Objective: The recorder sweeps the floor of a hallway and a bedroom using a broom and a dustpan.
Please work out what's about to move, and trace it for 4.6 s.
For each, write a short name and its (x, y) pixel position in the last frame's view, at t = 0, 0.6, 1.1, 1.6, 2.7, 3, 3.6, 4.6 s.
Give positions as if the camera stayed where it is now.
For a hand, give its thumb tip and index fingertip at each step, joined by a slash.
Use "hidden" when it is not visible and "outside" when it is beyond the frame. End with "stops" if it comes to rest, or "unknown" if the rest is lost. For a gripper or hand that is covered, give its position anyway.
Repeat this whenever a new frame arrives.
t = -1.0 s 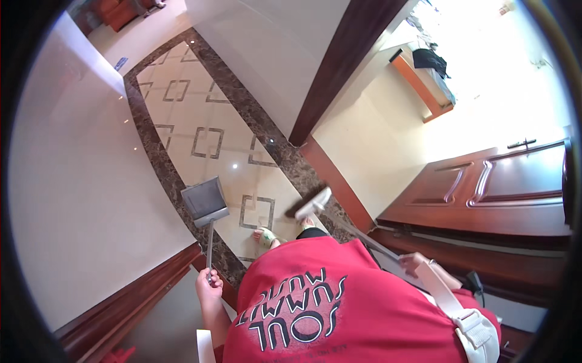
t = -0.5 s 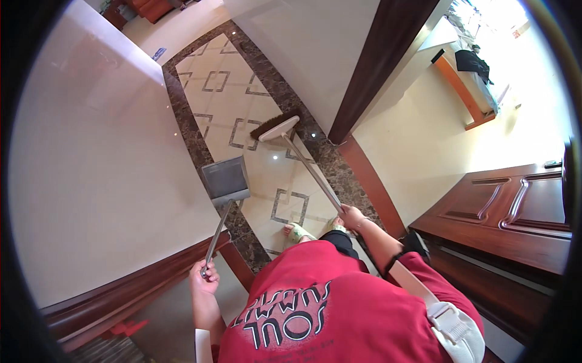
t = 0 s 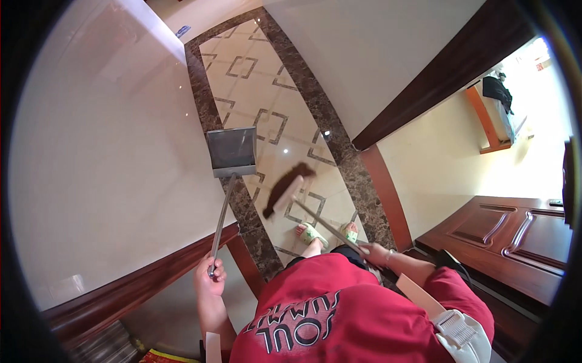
broom with brown bristles and white head: (288, 192) (250, 176) (223, 92) (285, 130) (301, 88) (286, 55) (346, 190) (377, 341)
gray long-handled dustpan: (233, 152) (203, 125) (198, 106) (202, 96) (222, 86) hidden hidden hidden
left hand: (210, 259)/(213, 253) (185, 234)/(190, 226) (163, 191)/(167, 190) (169, 158)/(170, 161) (185, 122)/(187, 123) (200, 111)/(201, 113) (304, 108)/(301, 110) (405, 248)/(403, 247)
right hand: (361, 257)/(358, 248) (333, 234)/(327, 222) (273, 158)/(268, 150) (346, 219)/(350, 211) (339, 165)/(341, 162) (290, 137)/(299, 132) (314, 290)/(311, 291) (295, 328)/(287, 325)

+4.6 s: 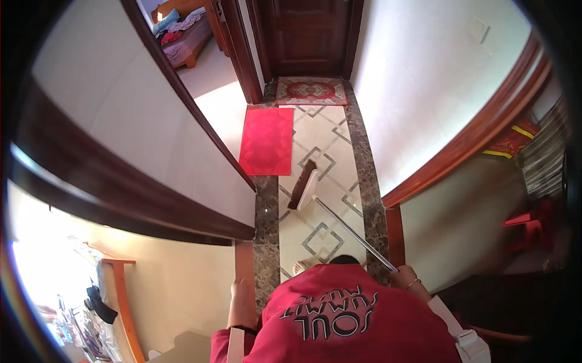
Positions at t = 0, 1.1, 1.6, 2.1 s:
broom with brown bristles and white head: (306, 187) (218, 97) (195, 91) (171, 85)
left hand: (245, 280)/(247, 280) (231, 119)/(227, 123) (191, 134)/(190, 139) (163, 140)/(164, 143)
right hand: (391, 274)/(396, 277) (297, 101)/(306, 103) (255, 81)/(264, 80) (214, 76)/(217, 76)

